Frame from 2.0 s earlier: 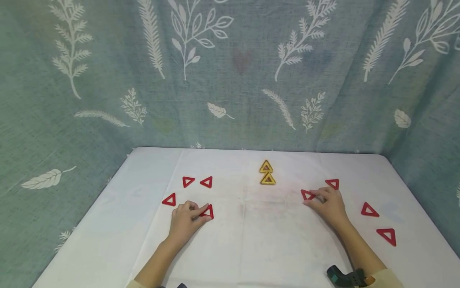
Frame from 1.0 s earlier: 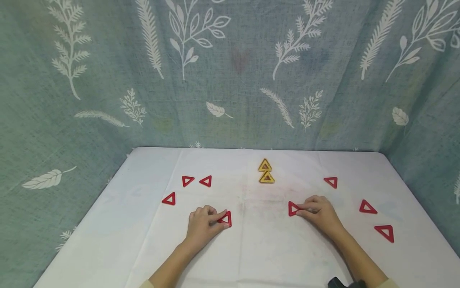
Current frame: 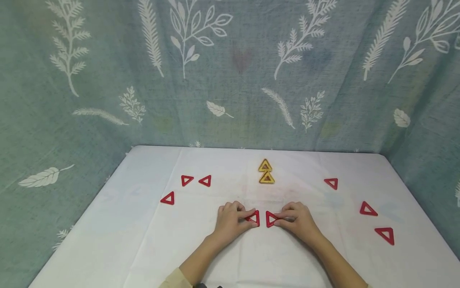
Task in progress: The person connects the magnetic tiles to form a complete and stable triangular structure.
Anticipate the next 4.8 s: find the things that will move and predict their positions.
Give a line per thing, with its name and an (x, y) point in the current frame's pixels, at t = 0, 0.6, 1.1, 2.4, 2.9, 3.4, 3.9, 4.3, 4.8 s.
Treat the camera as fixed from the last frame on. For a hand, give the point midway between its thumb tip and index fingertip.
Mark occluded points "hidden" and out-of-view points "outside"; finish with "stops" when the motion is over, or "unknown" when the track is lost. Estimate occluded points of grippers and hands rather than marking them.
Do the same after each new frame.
red triangular magnetic tile: (386, 234) (386, 234) (386, 234) (386, 234) (386, 234) (386, 234) (385, 235) (379, 234) (366, 232)
right hand: (266, 219) (262, 220) (267, 221) (331, 222) (359, 223) (378, 225) (380, 231) (373, 230) (359, 229)

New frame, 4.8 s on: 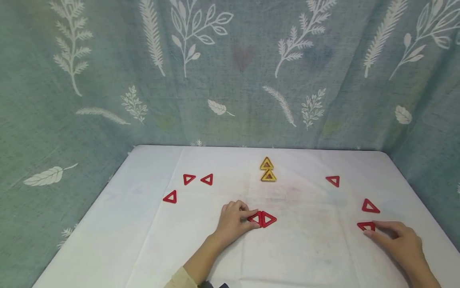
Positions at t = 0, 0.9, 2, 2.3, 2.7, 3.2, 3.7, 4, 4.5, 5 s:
red triangular magnetic tile: (368, 228) (335, 220) (302, 209) (295, 208) (289, 207) (278, 207) (272, 209) stops
right hand: (361, 225) (327, 219) (293, 209) (287, 208) (281, 206) (270, 206) (264, 207) (264, 207) (265, 207) (288, 210)

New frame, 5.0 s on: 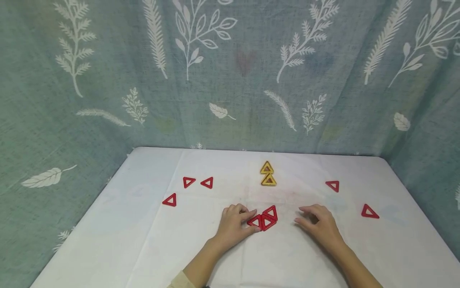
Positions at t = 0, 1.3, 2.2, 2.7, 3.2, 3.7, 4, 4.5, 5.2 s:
red triangular magnetic tile: (369, 212) (369, 212) (359, 214) (347, 214) (332, 214) (317, 214) (310, 215) (298, 217) (284, 224)
right hand: (288, 214) (359, 210) (354, 214) (341, 214) (325, 215) (310, 216) (303, 216) (290, 218) (276, 225)

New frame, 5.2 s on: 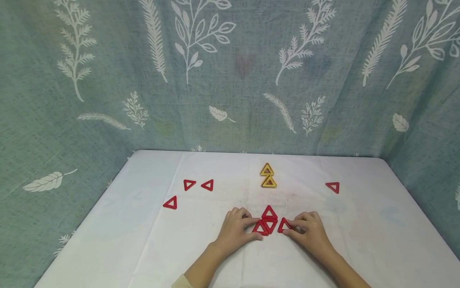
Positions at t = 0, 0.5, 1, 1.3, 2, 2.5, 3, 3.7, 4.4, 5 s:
red triangular magnetic tile: (260, 229) (263, 232) (263, 239) (264, 241) (265, 241) (266, 238) (265, 238) (266, 239) (264, 239) (255, 238)
red triangular magnetic tile: (270, 225) (270, 227) (270, 231) (269, 232) (269, 230) (268, 226) (266, 226) (267, 227) (267, 228) (262, 234)
red triangular magnetic tile: (269, 213) (269, 215) (265, 219) (264, 221) (263, 220) (260, 217) (259, 217) (262, 220) (265, 222) (263, 227)
red triangular magnetic tile: (285, 226) (280, 229) (280, 231) (280, 231) (280, 229) (277, 223) (276, 222) (274, 222) (271, 223) (269, 233)
left hand: (253, 227) (253, 230) (250, 220) (252, 220) (252, 219) (249, 218) (248, 217) (250, 221) stops
right hand: (276, 227) (273, 228) (273, 230) (272, 229) (267, 230) (273, 223) (270, 223) (267, 223) (263, 227) (262, 226)

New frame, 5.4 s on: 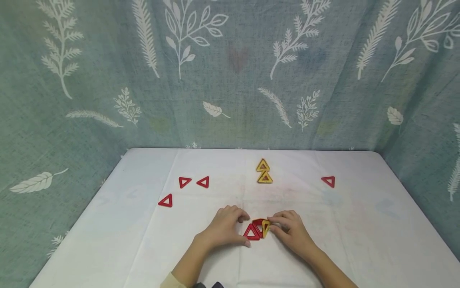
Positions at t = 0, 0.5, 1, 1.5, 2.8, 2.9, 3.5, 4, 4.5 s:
red triangular magnetic tile: (252, 233) (251, 230) (251, 224) (254, 222) (261, 213) (261, 212) (263, 200) (264, 191) (264, 188)
red triangular magnetic tile: (259, 222) (260, 222) (263, 220) (262, 219) (266, 213) (267, 211) (268, 200) (269, 190) (269, 188)
red triangular magnetic tile: (265, 228) (266, 229) (265, 228) (264, 228) (263, 217) (264, 215) (266, 203) (266, 194) (266, 191)
left hand: (242, 230) (238, 232) (239, 223) (244, 221) (249, 216) (250, 214) (252, 202) (253, 194) (253, 191)
right hand: (259, 223) (261, 226) (262, 228) (261, 228) (261, 219) (261, 218) (263, 205) (262, 196) (263, 192)

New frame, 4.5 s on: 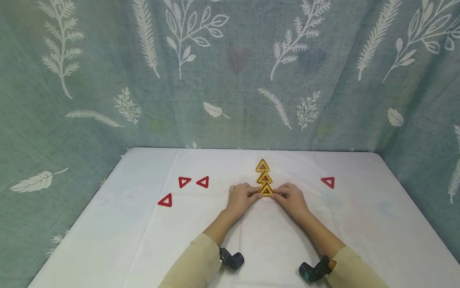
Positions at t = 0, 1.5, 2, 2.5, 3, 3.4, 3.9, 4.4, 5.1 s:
red triangular magnetic tile: (166, 201) (166, 201) (166, 201) (167, 200) (169, 205) (177, 210) (188, 214) (204, 215) (226, 216)
red triangular magnetic tile: (329, 182) (329, 182) (329, 181) (328, 183) (324, 193) (323, 198) (318, 207) (308, 213) (293, 218)
left hand: (253, 191) (206, 206) (169, 203) (160, 201) (163, 205) (171, 210) (180, 214) (196, 215) (217, 215)
right hand: (263, 193) (315, 181) (322, 181) (320, 182) (317, 191) (315, 196) (311, 206) (300, 213) (283, 217)

